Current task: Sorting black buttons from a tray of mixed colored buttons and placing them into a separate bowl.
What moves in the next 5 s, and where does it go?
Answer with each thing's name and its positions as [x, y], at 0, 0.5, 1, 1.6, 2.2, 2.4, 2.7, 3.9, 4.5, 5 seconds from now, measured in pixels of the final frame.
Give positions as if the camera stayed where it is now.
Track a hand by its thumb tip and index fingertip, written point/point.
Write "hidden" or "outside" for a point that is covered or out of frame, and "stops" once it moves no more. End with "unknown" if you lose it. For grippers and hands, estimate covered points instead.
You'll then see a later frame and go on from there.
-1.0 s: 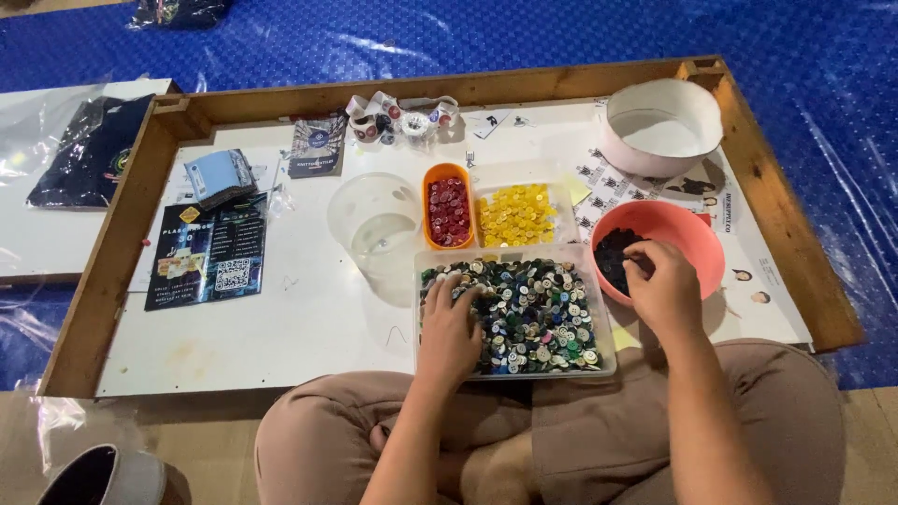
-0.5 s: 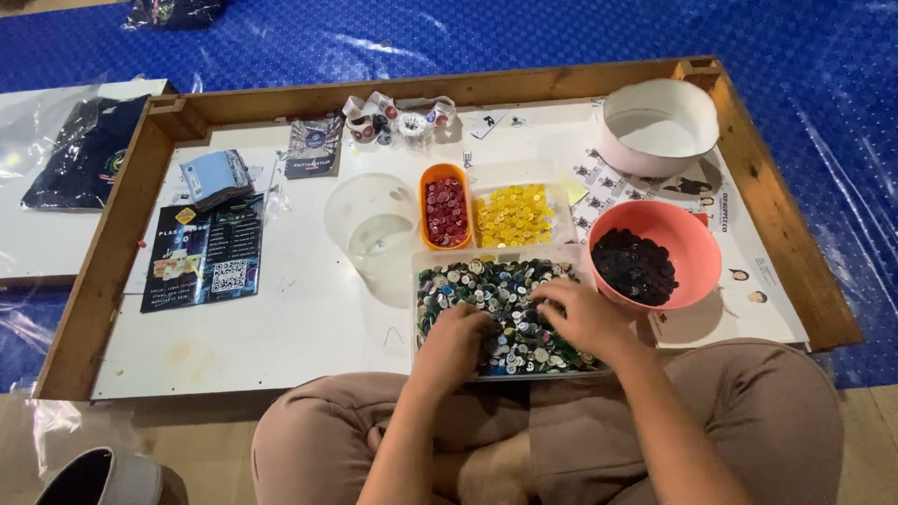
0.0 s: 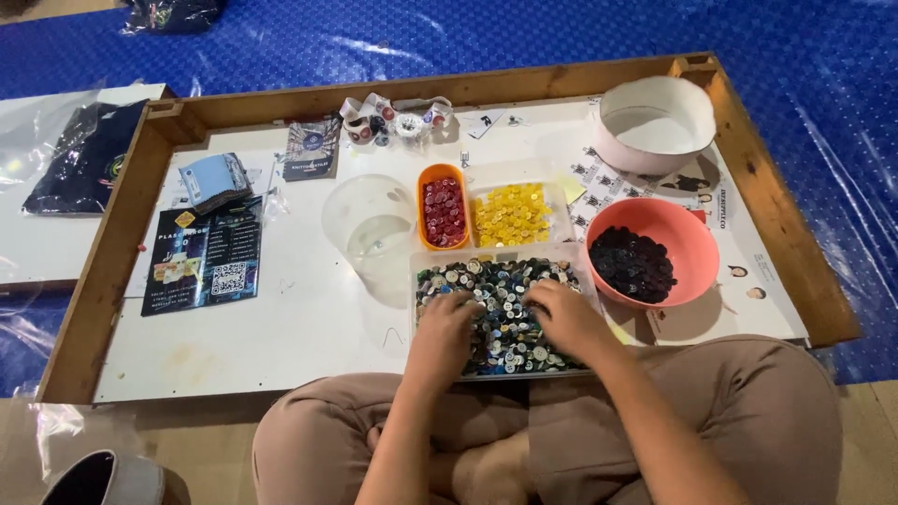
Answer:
small black button: hidden hidden hidden [491, 328] [603, 260] hidden hidden hidden hidden hidden
left hand: [465, 318]/[484, 313] [481, 340]/[486, 305] [458, 321]/[472, 306] [448, 314]/[467, 301] [444, 317]/[459, 297] [442, 316]/[457, 300] [449, 324]/[460, 312] [531, 350]/[512, 319] [517, 364]/[503, 329] [497, 307]/[494, 319]
right hand: [535, 313]/[524, 308] [504, 329]/[494, 313] [546, 301]/[528, 296] [498, 333]/[490, 330] [601, 262]/[609, 258] [579, 284]/[579, 288] [546, 322]/[536, 321] [551, 325]/[539, 324] [550, 339]/[545, 344] [551, 342]/[544, 342]

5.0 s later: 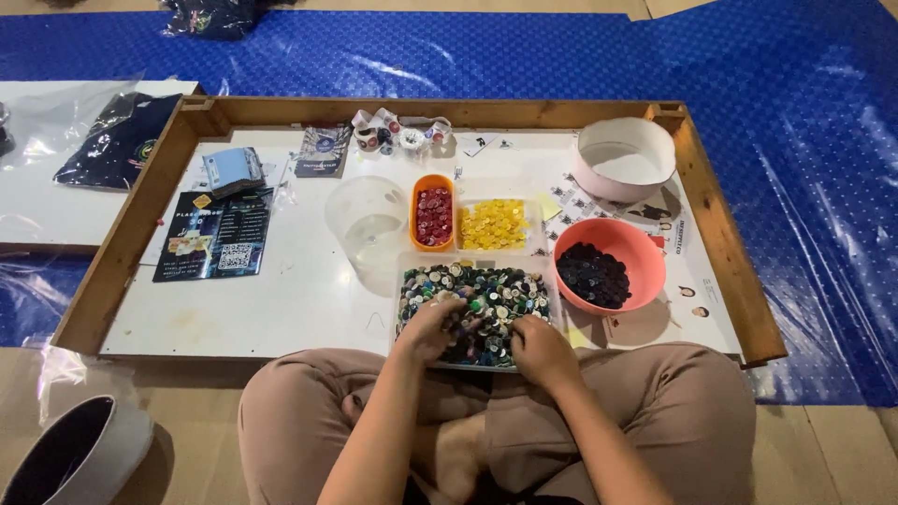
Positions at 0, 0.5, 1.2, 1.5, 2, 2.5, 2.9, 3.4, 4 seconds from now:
left hand: [470, 297]/[466, 307] [456, 283]/[471, 290] [448, 334]/[455, 321] [446, 334]/[455, 322] [475, 330]/[467, 306] [489, 305]/[476, 276] [493, 331]/[498, 326] [440, 303]/[448, 297] [498, 331]/[505, 312]
right hand: [516, 335]/[511, 336] [515, 332]/[509, 334] [510, 344]/[492, 332] [506, 342]/[495, 311] [513, 332]/[506, 313] [537, 331]/[518, 290] [535, 331]/[518, 293] [532, 334]/[515, 300] [528, 332]/[515, 301]

